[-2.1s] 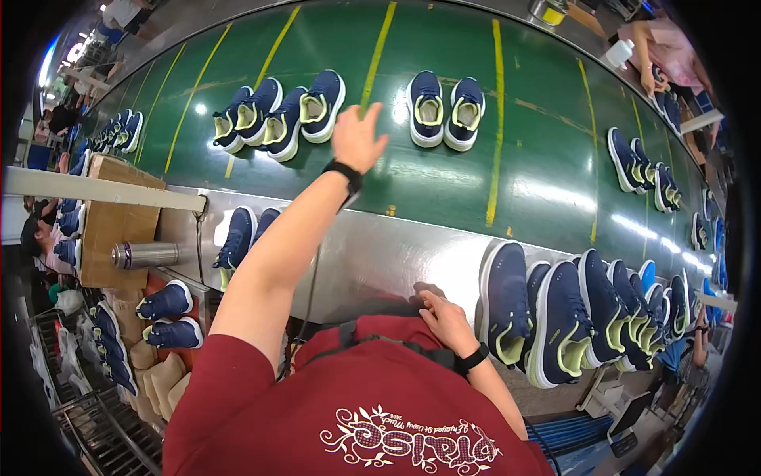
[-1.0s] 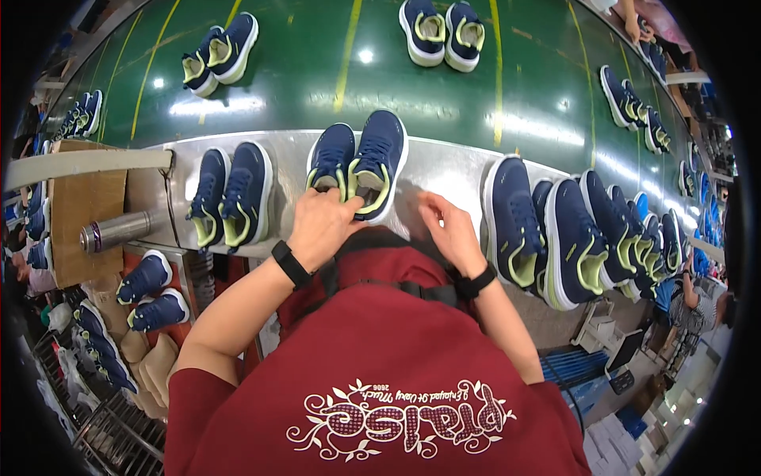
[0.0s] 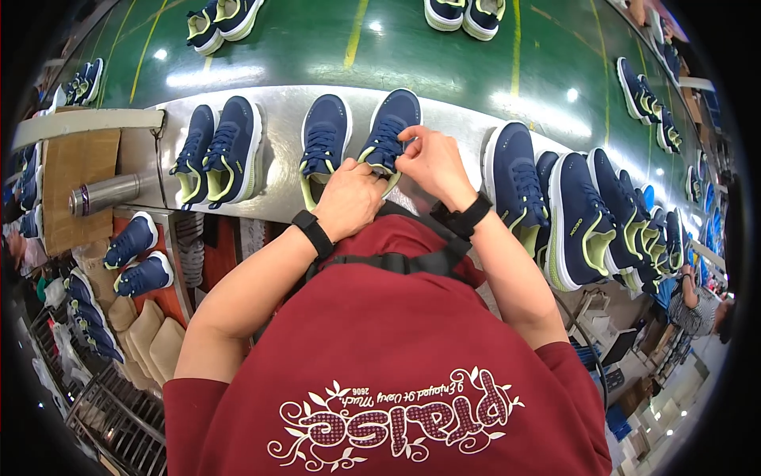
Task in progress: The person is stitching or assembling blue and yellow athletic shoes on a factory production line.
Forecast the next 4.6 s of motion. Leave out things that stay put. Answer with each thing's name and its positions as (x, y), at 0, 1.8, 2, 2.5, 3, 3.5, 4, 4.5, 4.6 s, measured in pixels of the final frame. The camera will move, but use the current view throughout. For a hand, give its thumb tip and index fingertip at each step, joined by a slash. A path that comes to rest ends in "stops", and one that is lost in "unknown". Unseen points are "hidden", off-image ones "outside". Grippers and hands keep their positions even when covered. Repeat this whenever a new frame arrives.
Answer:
navy sneaker with lime lining: (389, 138) (392, 146) (390, 146) (390, 151) (386, 147) stops
left hand: (381, 204)/(375, 193) (373, 147)/(379, 125) (371, 172)/(385, 148) (386, 184)/(376, 143) (380, 184)/(367, 144) (358, 158)/(365, 136) (367, 138)/(367, 122) (369, 139)/(375, 125) (369, 139)/(373, 124)
right hand: (405, 159)/(403, 140) (409, 180)/(419, 144) (408, 181)/(417, 144) (412, 146)/(408, 134) (402, 147)/(399, 126) (420, 170)/(401, 147) (400, 182)/(409, 141) stops

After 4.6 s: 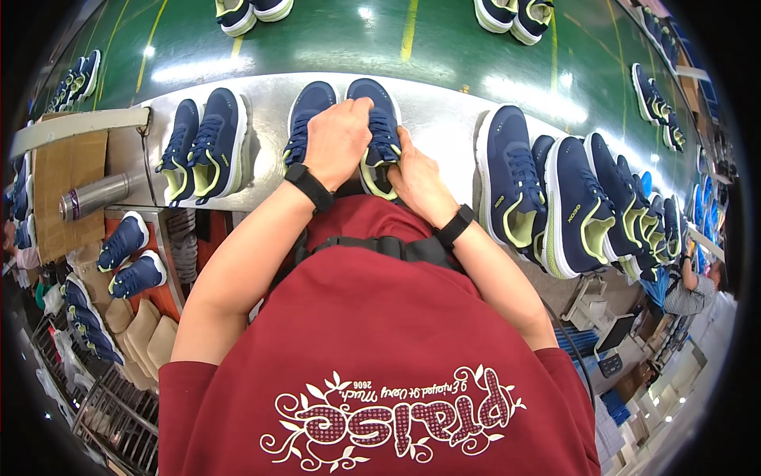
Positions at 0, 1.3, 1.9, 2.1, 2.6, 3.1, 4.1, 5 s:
navy sneaker with lime lining: (308, 123) (308, 123) (302, 138) (306, 139) (327, 142) (329, 146) (330, 140) (332, 139)
navy sneaker with lime lining: (377, 136) (373, 128) (417, 115) (405, 113) (434, 123) stops
left hand: (362, 125)/(366, 110) (356, 123)/(359, 109) (291, 168)/(276, 139) (306, 170)/(291, 144) (306, 154)/(306, 134) (314, 152)/(313, 134) (315, 140)/(313, 125) (314, 149)/(347, 120)
right hand: (398, 170)/(404, 132) (394, 165)/(401, 128) (419, 144)/(438, 111) (382, 149)/(379, 112) (353, 168)/(355, 133) (356, 171)/(359, 133) (360, 166)/(361, 131) (371, 166)/(367, 127)

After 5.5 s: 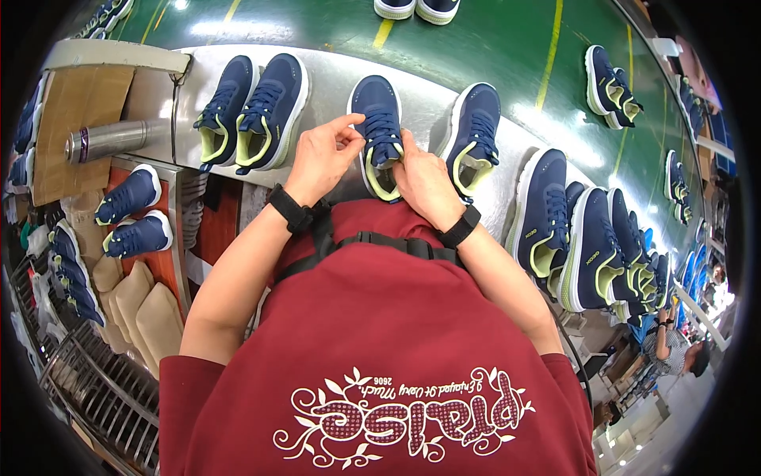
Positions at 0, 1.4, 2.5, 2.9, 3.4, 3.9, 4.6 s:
left hand: (359, 141)/(362, 120) (358, 152)/(359, 138) (364, 151)/(367, 140) (360, 141)/(363, 124) (380, 138)/(390, 129) (365, 137)/(377, 122) (347, 151)/(368, 125)

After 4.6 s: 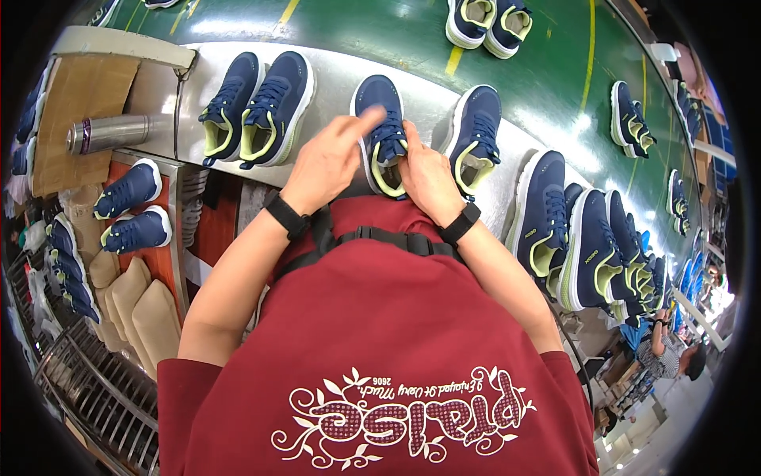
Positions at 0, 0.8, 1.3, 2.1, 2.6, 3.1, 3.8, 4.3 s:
navy sneaker with lime lining: (382, 131) (392, 132) (383, 132) (380, 116) (389, 50) outside stops
navy sneaker with lime lining: (474, 138) (474, 138) (474, 138) (475, 124) (444, 58) outside stops
navy sneaker with lime lining: (470, 21) (470, 21) (470, 21) (470, 21) (470, 21) outside (464, 48) (386, 88)
navy sneaker with lime lining: (508, 29) (508, 29) (508, 29) (508, 29) (508, 29) (644, 25) (526, 74) (460, 110)
left hand: (350, 148)/(372, 123) (368, 167)/(370, 129) (381, 155)/(386, 120) (414, 180)/(433, 137) (502, 75)/(489, 50) (574, 52)/(593, 28) (458, 138)/(455, 114) (370, 148)/(386, 128)
right hand: (408, 161)/(409, 124) (433, 171)/(435, 153) (401, 164)/(411, 123) (521, 129)/(531, 115) (536, 138)/(533, 119) (560, 171)/(561, 150) (507, 137)/(516, 117) (444, 159)/(455, 130)

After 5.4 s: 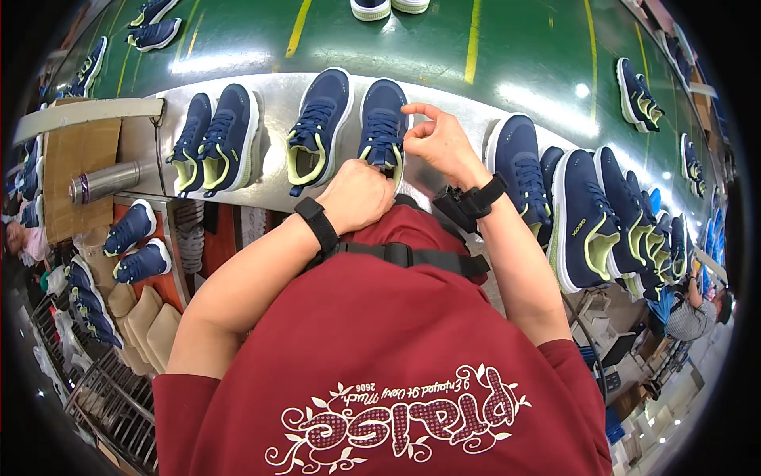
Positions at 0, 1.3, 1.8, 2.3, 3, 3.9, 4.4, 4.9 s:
left hand: (387, 204)/(374, 195) (364, 150)/(371, 136) (364, 175)/(355, 138) (369, 176)/(357, 138) (370, 169)/(356, 133) (345, 143)/(352, 122) (362, 138)/(368, 127) (340, 142)/(360, 124)
right hand: (406, 146)/(401, 118) (395, 178)/(408, 144) (398, 143)/(397, 133) (398, 140)/(390, 117) (416, 155)/(394, 125) (394, 185)/(402, 144) (391, 177)/(408, 140) (392, 175)/(408, 146)

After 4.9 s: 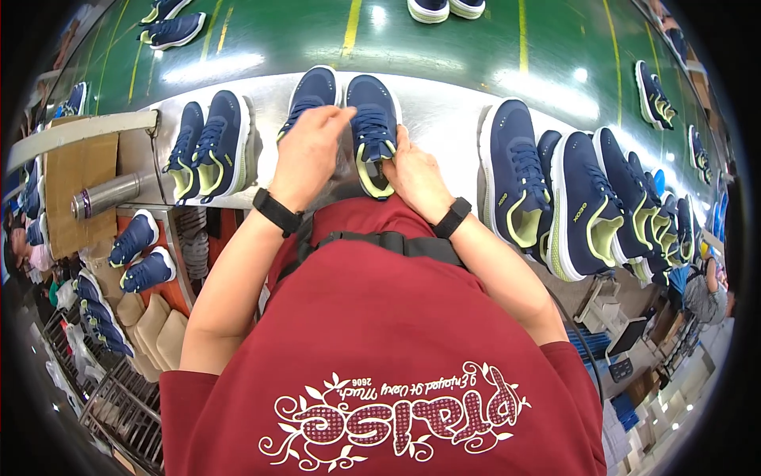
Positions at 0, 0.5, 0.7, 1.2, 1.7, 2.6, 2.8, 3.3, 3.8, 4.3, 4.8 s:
navy sneaker with lime lining: (309, 105) (309, 105) (309, 105) (299, 113) (309, 112) (293, 117) stops
navy sneaker with lime lining: (373, 131) (373, 131) (372, 126) (380, 123) (401, 113) (384, 129) stops
left hand: (331, 133)/(350, 113) (336, 156)/(356, 125) (342, 146)/(356, 116) (289, 155)/(279, 135) (309, 181)/(309, 157) (339, 171)/(341, 149) (363, 184)/(371, 167) (354, 185)/(361, 164) (392, 177)/(362, 180) (365, 186)/(360, 181) (358, 133)/(360, 115)
right hand: (389, 164)/(403, 133) (387, 160)/(401, 126) (392, 155)/(403, 126) (399, 154)/(409, 120) (422, 151)/(435, 106) (407, 155)/(417, 136) (418, 139)/(415, 127) (412, 141)/(410, 127) (409, 137)/(402, 105) (400, 163)/(392, 133) (386, 173)/(405, 130)

